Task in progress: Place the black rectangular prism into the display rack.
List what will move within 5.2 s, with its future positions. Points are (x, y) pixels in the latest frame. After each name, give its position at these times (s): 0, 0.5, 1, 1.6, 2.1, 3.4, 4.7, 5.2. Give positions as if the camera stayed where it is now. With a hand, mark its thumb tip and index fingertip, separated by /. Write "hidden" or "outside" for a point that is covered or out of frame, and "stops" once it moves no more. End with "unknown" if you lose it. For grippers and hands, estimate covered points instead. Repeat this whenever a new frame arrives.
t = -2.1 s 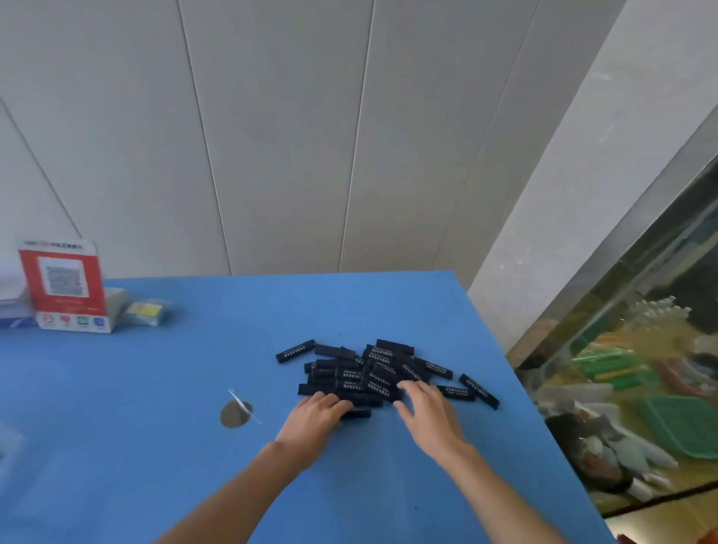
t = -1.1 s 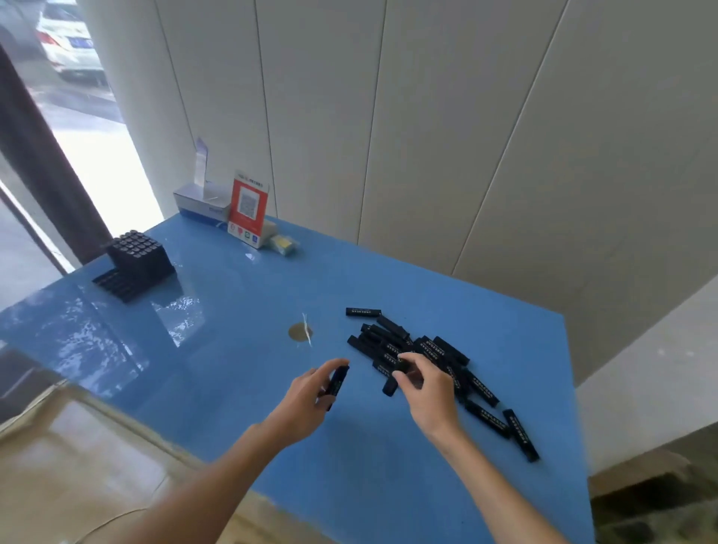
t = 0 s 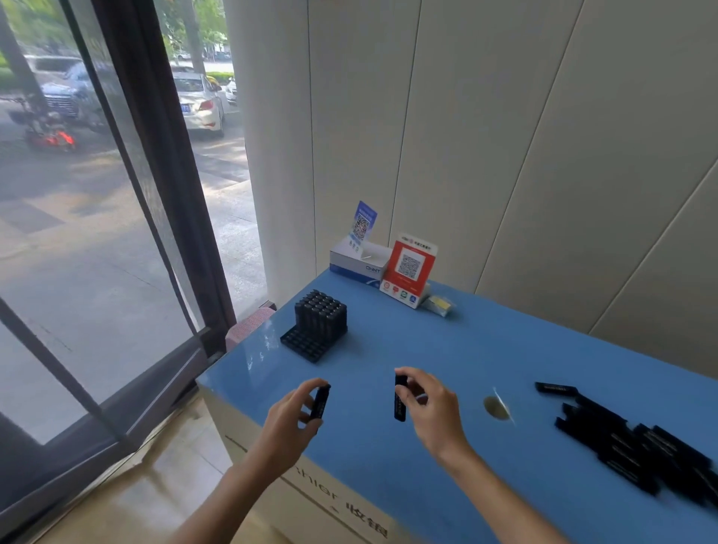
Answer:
black rectangular prism: (320, 403) (294, 328) (294, 307) (295, 310) (304, 314) hidden hidden hidden
black rectangular prism: (401, 397) (341, 330) (325, 314) (312, 320) (310, 321) hidden hidden hidden
left hand: (318, 418)/(330, 384) (294, 337)/(299, 313) (292, 316)/(297, 295) (292, 315)/(297, 302) (297, 315)/(303, 303) (302, 323)/(311, 306) (490, 496)/(506, 473) (572, 467)/(590, 447)
right hand: (398, 389)/(393, 376) (340, 330)/(340, 320) (321, 320)/(321, 308) (307, 327)/(310, 315) (306, 329)/(306, 317) (320, 336)/(330, 319) outside (680, 506)/(684, 492)

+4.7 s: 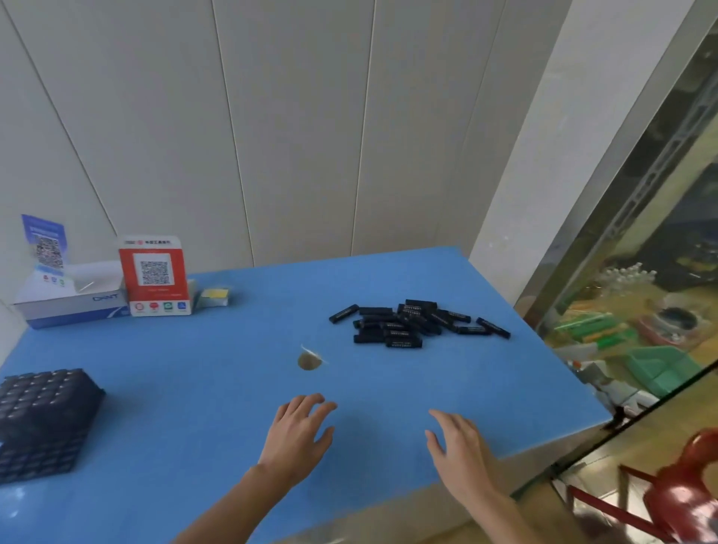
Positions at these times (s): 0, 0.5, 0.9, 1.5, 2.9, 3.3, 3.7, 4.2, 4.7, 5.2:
black rectangular prism: hidden (373, 334) (379, 342) (394, 360) outside outside outside outside outside (14, 419)
black rectangular prism: (404, 343) (404, 343) (401, 350) (420, 353) (153, 482) (81, 454) (66, 411) (65, 408) (46, 416) hidden
left hand: (330, 442)/(333, 414) (373, 368)/(377, 345) (374, 376)/(379, 346) (379, 378)/(383, 347) outside outside outside (4, 425)/outside (4, 431)/outside (27, 428)/(15, 411)
right hand: (427, 436)/(431, 417) (430, 348)/(429, 337) (415, 360)/(414, 346) (428, 350)/(429, 346) (159, 466)/(151, 458) (85, 455)/(70, 450) (68, 420)/(57, 411) (60, 419)/(54, 408) (45, 426)/(39, 410) (56, 417)/(57, 402)

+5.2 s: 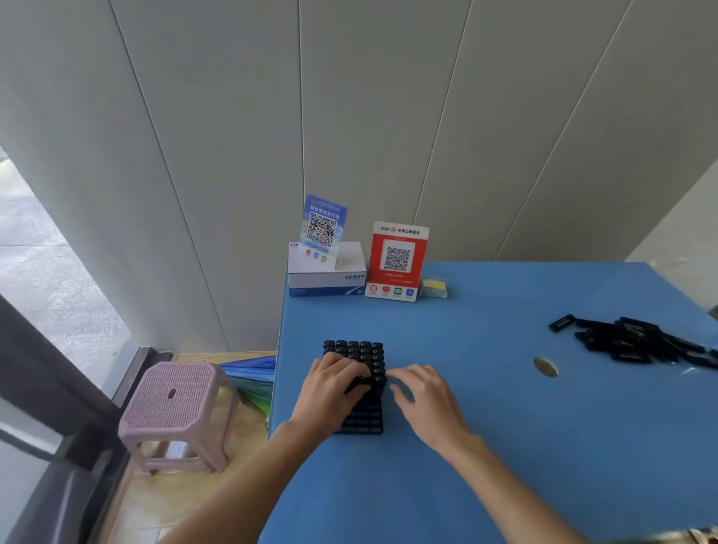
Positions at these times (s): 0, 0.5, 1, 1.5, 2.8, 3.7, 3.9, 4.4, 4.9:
black rectangular prism: hidden hidden hidden (703, 369) (695, 338) outside outside outside outside
black rectangular prism: outside outside outside outside outside (711, 359) (717, 354) outside (695, 390)
left hand: (366, 390)/(365, 374) (362, 392)/(363, 379) (399, 407)/(403, 378) (573, 469)/(571, 433) (625, 362)/(633, 346) (636, 377)/(642, 357) (644, 380)/(649, 355) (686, 373)/(685, 342) (678, 425)/(680, 379)
right hand: (393, 385)/(387, 371) (392, 389)/(387, 376) (458, 400)/(457, 378) (680, 478)/(678, 452) outside outside outside outside (714, 388)/(700, 368)

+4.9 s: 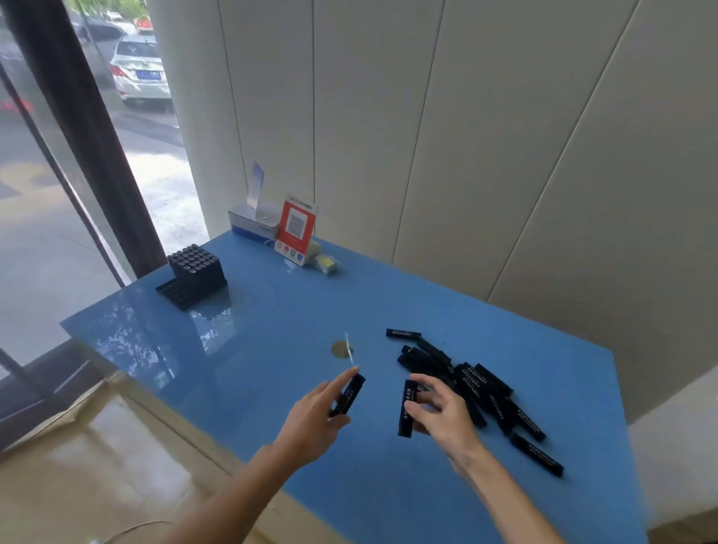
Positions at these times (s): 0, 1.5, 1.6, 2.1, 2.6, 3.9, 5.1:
black rectangular prism: (348, 396) (93, 240) (97, 233) (117, 225) (126, 231) (125, 232) hidden
black rectangular prism: (407, 408) (186, 272) (184, 264) (170, 255) (179, 265) (180, 267) hidden
left hand: (348, 412)/(357, 364) (138, 284)/(138, 247) (142, 277)/(142, 242) (158, 262)/(168, 240) (165, 265)/(175, 252) (166, 266)/(172, 257) (199, 300)/(215, 291)
right hand: (406, 404)/(407, 380) (183, 273)/(181, 266) (179, 266)/(183, 261) (169, 254)/(171, 237) (171, 265)/(175, 258) (177, 276)/(173, 266) (239, 329)/(260, 319)

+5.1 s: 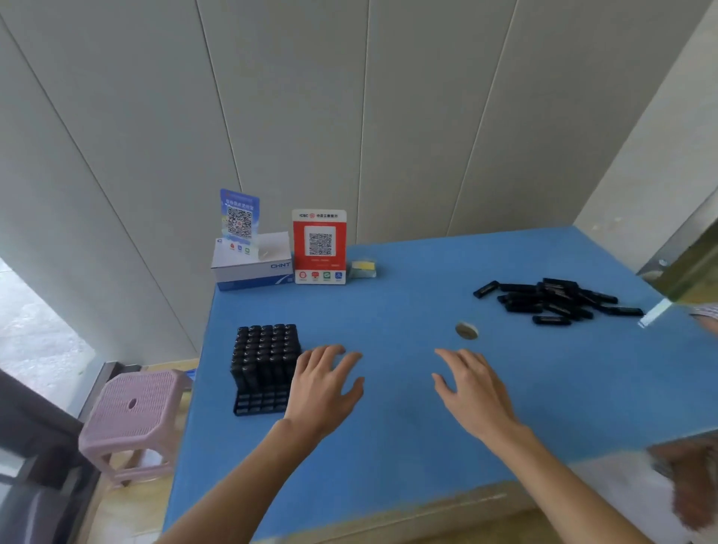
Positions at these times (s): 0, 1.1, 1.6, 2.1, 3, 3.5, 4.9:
black rectangular prism: (551, 321) (551, 321) (551, 321) (560, 323) (518, 349) (421, 440) (248, 372)
black rectangular prism: (623, 311) (623, 311) (621, 310) (620, 308) (579, 325) (495, 392) (285, 356)
left hand: (360, 378)/(355, 358) (497, 324)/(489, 311) (538, 310)/(529, 298) (562, 321)/(554, 309) (522, 357)/(515, 334) (430, 448)/(418, 413) (250, 381)/(244, 360)
right hand: (435, 372)/(439, 349) (567, 313)/(559, 301) (590, 293)/(581, 286) (615, 310)/(600, 299) (565, 323)/(563, 315) (479, 382)/(473, 370) (284, 364)/(284, 356)

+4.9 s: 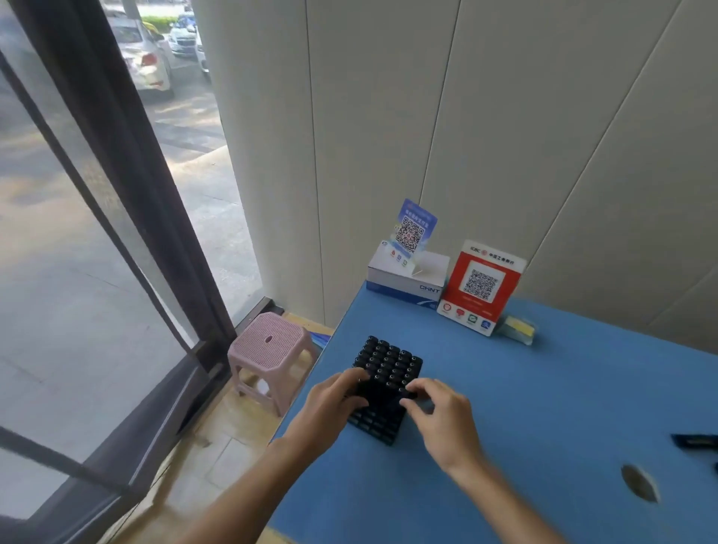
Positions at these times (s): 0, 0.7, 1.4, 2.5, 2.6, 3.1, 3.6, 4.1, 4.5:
black rectangular prism: (365, 388) (370, 390) (380, 386) hidden hidden hidden hidden hidden hidden
black rectangular prism: (406, 395) (375, 394) (381, 388) hidden hidden hidden hidden hidden hidden
left hand: (364, 398)/(367, 375) (368, 397)/(371, 381) (377, 390)/(378, 376) (440, 439)/(446, 410) (470, 461)/(472, 430) outside outside outside outside
right hand: (401, 402)/(405, 394) (392, 414)/(391, 397) (395, 411)/(395, 388) (544, 480)/(559, 450) (592, 513)/(606, 476) outside outside outside outside

